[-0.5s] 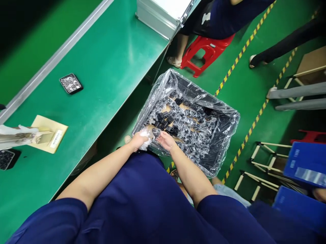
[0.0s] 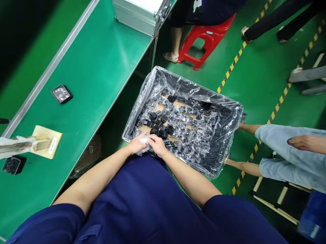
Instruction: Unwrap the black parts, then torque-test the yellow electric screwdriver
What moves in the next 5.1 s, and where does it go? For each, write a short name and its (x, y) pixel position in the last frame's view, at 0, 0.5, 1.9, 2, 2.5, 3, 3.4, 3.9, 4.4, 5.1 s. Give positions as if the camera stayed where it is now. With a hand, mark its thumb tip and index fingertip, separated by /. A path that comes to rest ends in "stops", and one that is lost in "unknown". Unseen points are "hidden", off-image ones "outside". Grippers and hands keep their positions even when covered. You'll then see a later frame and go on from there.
crumpled bunch of clear plastic wrappers: (145, 142) (131, 149) (135, 155) (132, 154) (138, 149) (149, 148) (146, 148) (139, 148) (140, 148) (154, 147)
left hand: (145, 145)/(148, 134) (136, 145)/(134, 145) (139, 150)/(138, 151) (135, 151)/(135, 151) (139, 149)/(139, 140) (149, 146)/(149, 139) (146, 144)/(145, 145) (137, 145)/(136, 141) (137, 150)/(135, 143) (151, 144)/(151, 143)
right hand: (149, 137)/(147, 138) (148, 119)/(145, 119) (140, 136)/(139, 132) (140, 134)/(139, 134) (153, 132)/(153, 133) (155, 140)/(157, 141) (157, 136)/(158, 135) (154, 144)/(146, 141) (156, 138)/(156, 140) (159, 138)/(157, 138)

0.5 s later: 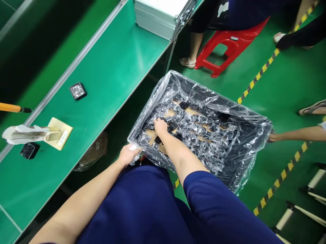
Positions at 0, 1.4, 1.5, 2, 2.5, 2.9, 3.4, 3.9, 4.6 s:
crumpled bunch of clear plastic wrappers: (134, 152) (138, 159) (135, 158) (142, 153) (153, 155) (151, 154) (143, 152) (144, 152) (159, 154)
left hand: (140, 149)/(138, 148) (143, 154)/(141, 155) (139, 155)/(138, 155) (143, 154)/(144, 144) (153, 152)/(154, 144) (151, 149)/(150, 150) (141, 149)/(141, 145) (141, 154)/(140, 147) (156, 151)/(156, 150)
right hand: (156, 124)/(153, 123) (146, 140)/(145, 135) (146, 138)/(145, 137) (160, 137)/(160, 138) (161, 147)/(163, 148) (163, 142)/(164, 141) (160, 151)/(152, 145) (162, 144)/(162, 146) (166, 146)/(163, 145)

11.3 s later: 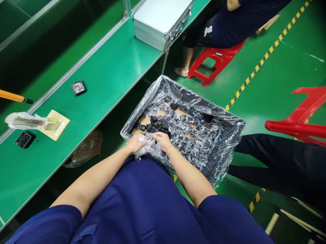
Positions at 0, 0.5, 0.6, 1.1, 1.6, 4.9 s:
left hand: (147, 142)/(147, 140) (144, 141)/(142, 132) (145, 142)/(143, 132) (147, 143)/(147, 135) (146, 141)/(144, 137) (147, 133)/(147, 130)

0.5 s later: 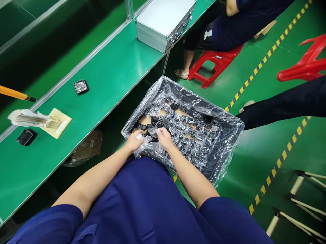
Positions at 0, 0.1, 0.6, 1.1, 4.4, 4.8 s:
crumpled bunch of clear plastic wrappers: (143, 144) (143, 145) (146, 148) (144, 145) (147, 137) (151, 141)
left hand: (144, 140)/(143, 131) (145, 141)/(143, 132) (147, 141)/(148, 134) (146, 140)/(144, 136) (147, 132)/(148, 128) (151, 135)/(151, 127)

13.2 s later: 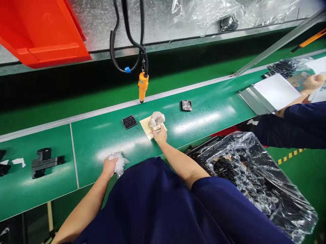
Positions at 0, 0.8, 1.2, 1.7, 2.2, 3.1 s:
crumpled bunch of clear plastic wrappers: (118, 163) (131, 161) (166, 160) (181, 167) (194, 167) (237, 195)
beige fixture with square base: (154, 124) (150, 132) stops
left hand: (120, 158)/(117, 156) (135, 158)/(131, 153) (170, 157)/(164, 151) (185, 163)/(179, 159) (199, 165)/(194, 159) (242, 195)/(243, 192)
right hand: (153, 130)/(157, 127) (154, 151)/(156, 146) (177, 154)/(176, 150) (212, 172)/(215, 170) (234, 177)/(236, 178) (250, 197)/(248, 192)

